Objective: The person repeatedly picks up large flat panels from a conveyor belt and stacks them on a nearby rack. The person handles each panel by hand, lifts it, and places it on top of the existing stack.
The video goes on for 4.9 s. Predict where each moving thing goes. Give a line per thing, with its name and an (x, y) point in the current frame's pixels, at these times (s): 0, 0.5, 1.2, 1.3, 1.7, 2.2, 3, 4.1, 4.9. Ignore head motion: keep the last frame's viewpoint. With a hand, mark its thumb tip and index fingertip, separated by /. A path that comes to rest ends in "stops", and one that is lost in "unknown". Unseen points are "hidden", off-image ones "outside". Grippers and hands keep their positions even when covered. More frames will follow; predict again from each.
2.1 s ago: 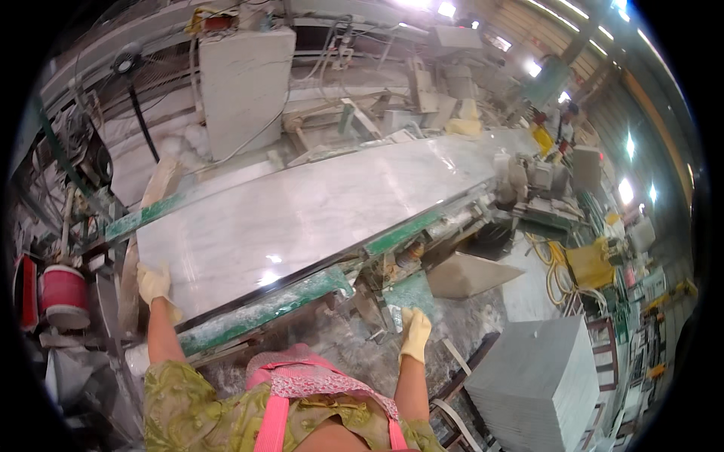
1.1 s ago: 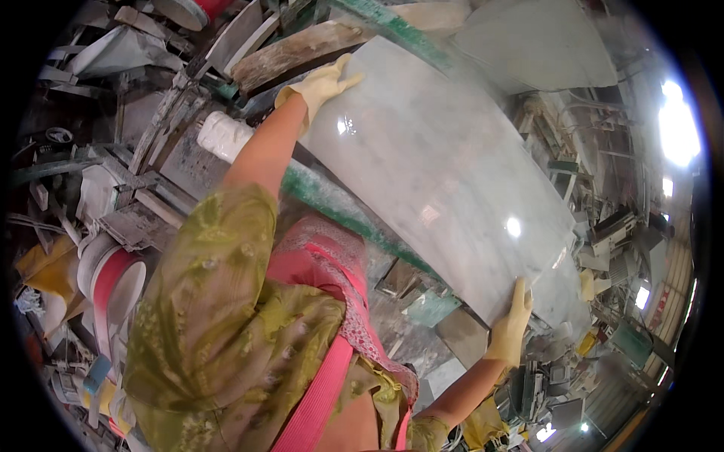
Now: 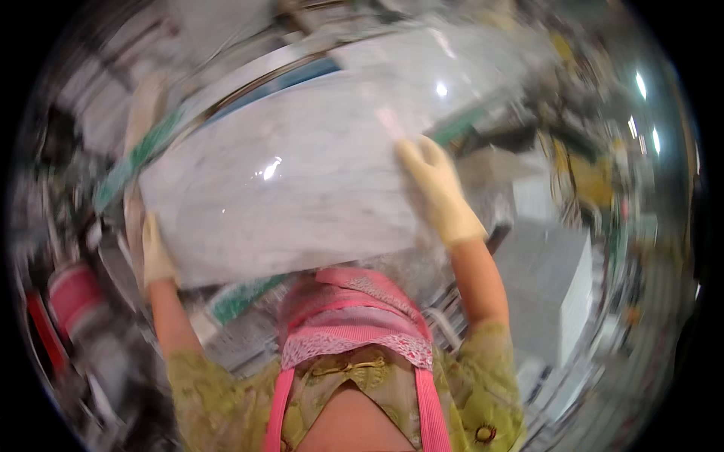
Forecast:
white marble panel: (283, 186) (350, 201) (473, 329) (480, 334) (492, 343) (487, 363) (473, 366) (483, 378) (483, 378)
left hand: (162, 224)/(157, 211) (129, 171)/(140, 168) (512, 191)/(505, 201) (522, 223)/(518, 230) (527, 263)/(522, 268) (518, 323)/(516, 316) (506, 332)/(504, 331) (464, 306)/(452, 294) (495, 272)/(481, 265)
right hand: (406, 145)/(409, 140) (457, 191)/(436, 193) (474, 397)/(473, 381) (469, 404)/(463, 387) (474, 390)/(463, 387) (456, 401)/(448, 398) (438, 403)/(431, 400) (458, 371)/(453, 366) (471, 379)/(467, 375)

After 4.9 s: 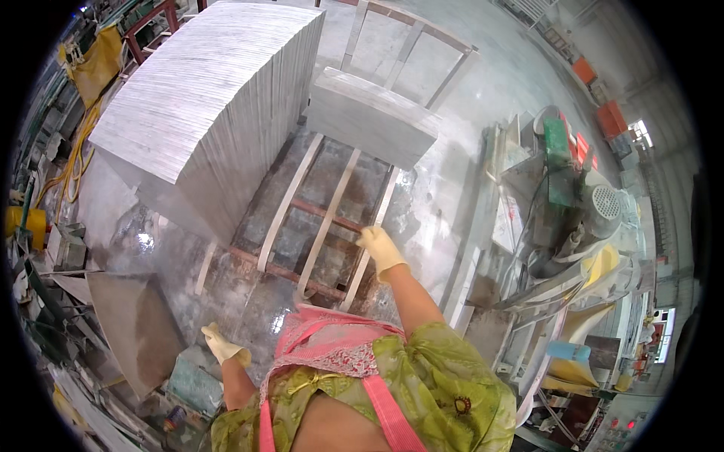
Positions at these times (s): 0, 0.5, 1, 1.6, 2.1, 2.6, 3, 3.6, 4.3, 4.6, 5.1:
left hand: (205, 326)/(212, 321) (233, 386)/(221, 382) outside outside outside outside outside outside outside outside outside
right hand: (365, 234)/(361, 233) (404, 282)/(402, 284) (337, 273)/(333, 275) (291, 348)/(290, 345) (284, 367)/(281, 362) (269, 357)/(267, 354) (270, 348)/(269, 346) (269, 335)/(271, 334) (245, 369)/(249, 368) (246, 368)/(249, 366) (247, 378)/(250, 376)

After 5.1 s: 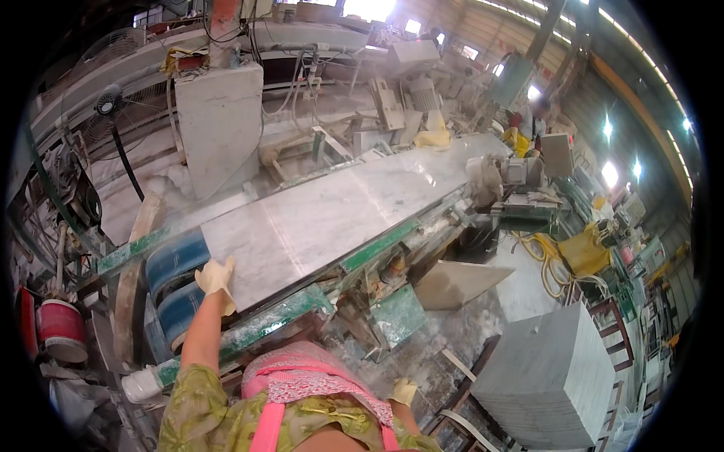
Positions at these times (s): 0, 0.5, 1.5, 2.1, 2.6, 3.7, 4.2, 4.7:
white marble panel: (288, 235) (287, 238) (265, 243) (206, 292) (211, 298) (471, 442) (496, 451) outside
left hand: (233, 260)/(215, 265) (228, 251)/(220, 264) (201, 251)/(205, 270) (120, 329)/(133, 334) (116, 322)/(126, 329) (488, 315)/(485, 322) (505, 367)/(503, 379) (494, 393)/(496, 392)
right hand: (404, 380)/(399, 380) (414, 393)/(411, 394) (410, 316)/(394, 316) (296, 228)/(304, 219) (289, 227)/(296, 234) outside outside outside

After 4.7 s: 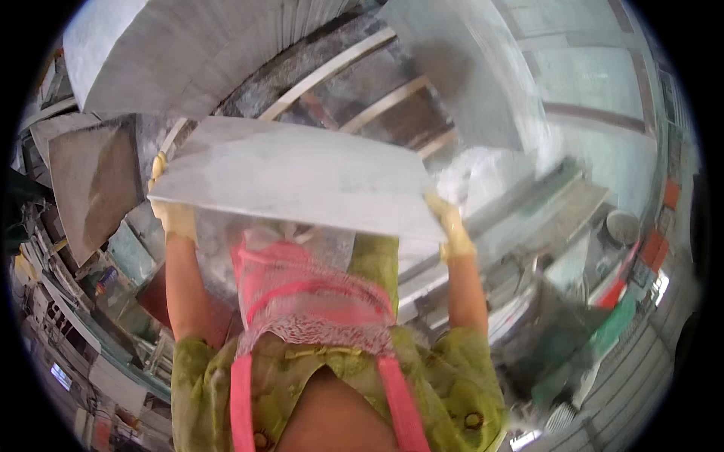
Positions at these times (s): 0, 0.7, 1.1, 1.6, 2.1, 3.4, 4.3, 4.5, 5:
white marble panel: (300, 179) (412, 92) (410, 82) (409, 83) (453, 66) stops
left hand: (154, 176)/(161, 154) (350, 7)/(349, 1) outside outside outside (165, 233)/(171, 228) (184, 285)/(176, 273) (167, 307)/(175, 292) (157, 365)/(162, 356)
right hand: (429, 197)/(422, 196) (467, 176)/(458, 177) (465, 170)/(457, 171) (466, 172)/(458, 174) (490, 173)/(473, 164) (294, 185)/(292, 184) (405, 242)/(400, 237) (389, 222)/(388, 216) (315, 217)/(317, 206)

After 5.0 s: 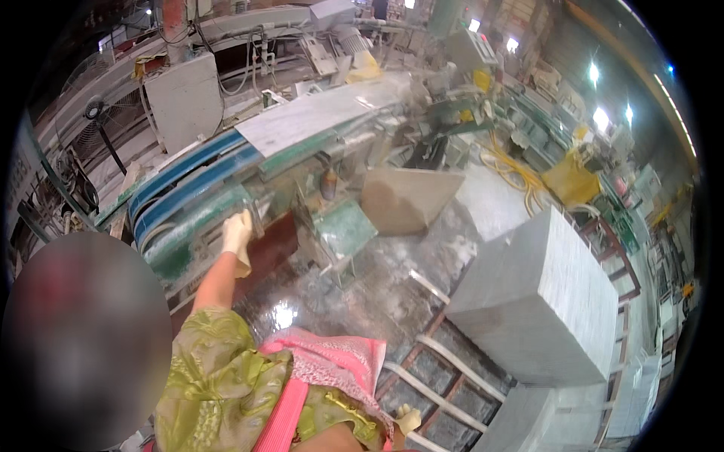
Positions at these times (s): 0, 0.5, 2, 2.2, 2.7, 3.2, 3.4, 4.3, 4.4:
left hand: (242, 212)/(244, 220) (186, 198)/(179, 193) (208, 206)/(202, 190) (206, 204)/(201, 189) (215, 188)/(211, 176) stops
right hand: (415, 408)/(412, 405) (362, 357)/(359, 356) (344, 394)/(345, 390) (341, 391)/(342, 387) (337, 388)/(339, 386) (335, 384)/(337, 383) stops

